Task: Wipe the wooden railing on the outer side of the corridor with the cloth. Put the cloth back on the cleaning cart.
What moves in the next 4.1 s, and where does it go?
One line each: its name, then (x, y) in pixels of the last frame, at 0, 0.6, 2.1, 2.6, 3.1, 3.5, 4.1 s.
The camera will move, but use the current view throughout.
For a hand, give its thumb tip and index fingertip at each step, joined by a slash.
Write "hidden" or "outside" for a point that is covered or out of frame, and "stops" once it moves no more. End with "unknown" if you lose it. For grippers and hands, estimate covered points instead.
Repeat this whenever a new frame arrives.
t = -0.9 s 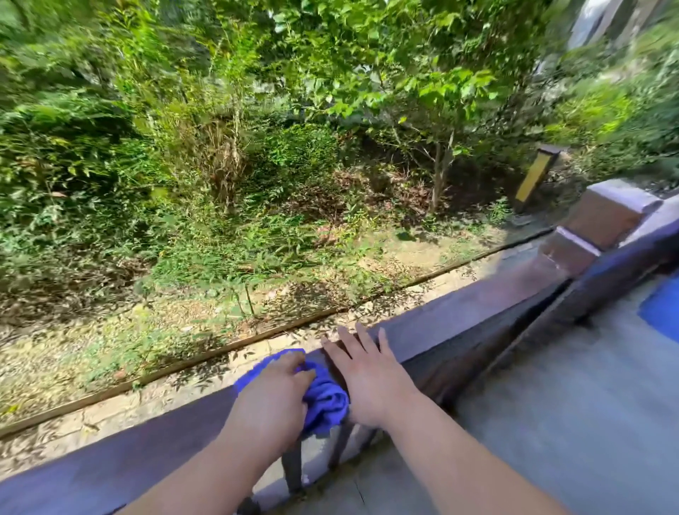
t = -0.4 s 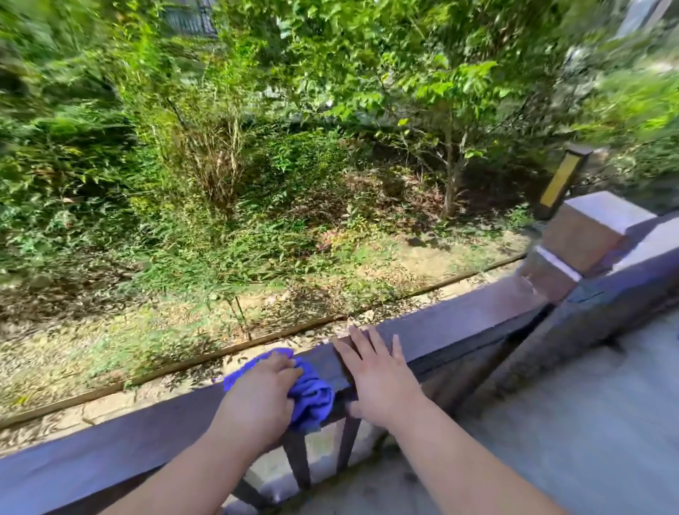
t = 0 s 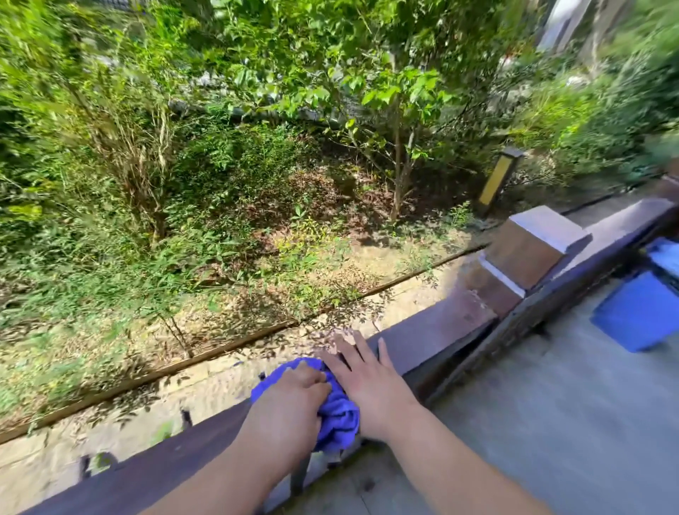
blue cleaning cloth: (320, 404) (404, 355) (428, 232) (442, 229) (442, 222) (435, 242) (501, 257)
left hand: (311, 408)/(330, 391) (397, 352)/(406, 342) (402, 190)/(401, 194) (389, 208)/(384, 189) (373, 179)/(377, 187) (398, 199)/(393, 188) (494, 196)/(477, 207)
right hand: (336, 404)/(322, 343) (430, 351)/(408, 302) (487, 211)/(498, 226) (487, 174)/(490, 199) (503, 168)/(469, 208) (490, 219)/(481, 190) (547, 221)/(553, 235)

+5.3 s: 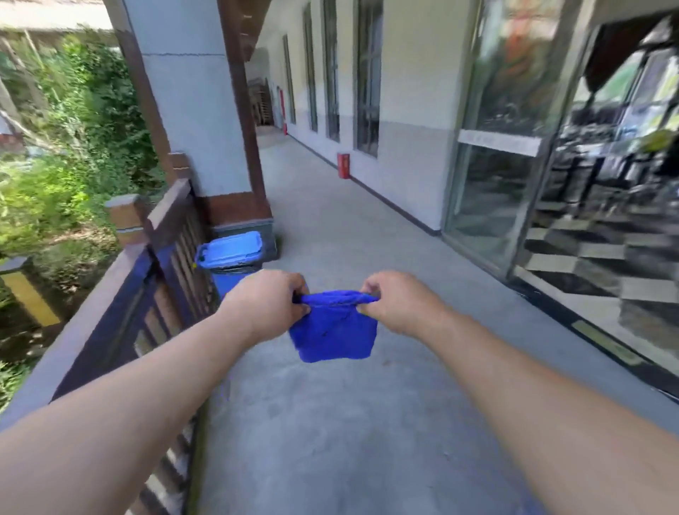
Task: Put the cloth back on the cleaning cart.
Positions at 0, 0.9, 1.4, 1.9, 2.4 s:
blue cleaning cloth: (334, 326) outside outside outside outside
left hand: (306, 306)/(303, 299) outside outside outside outside
right hand: (360, 305)/(364, 299) outside outside outside outside

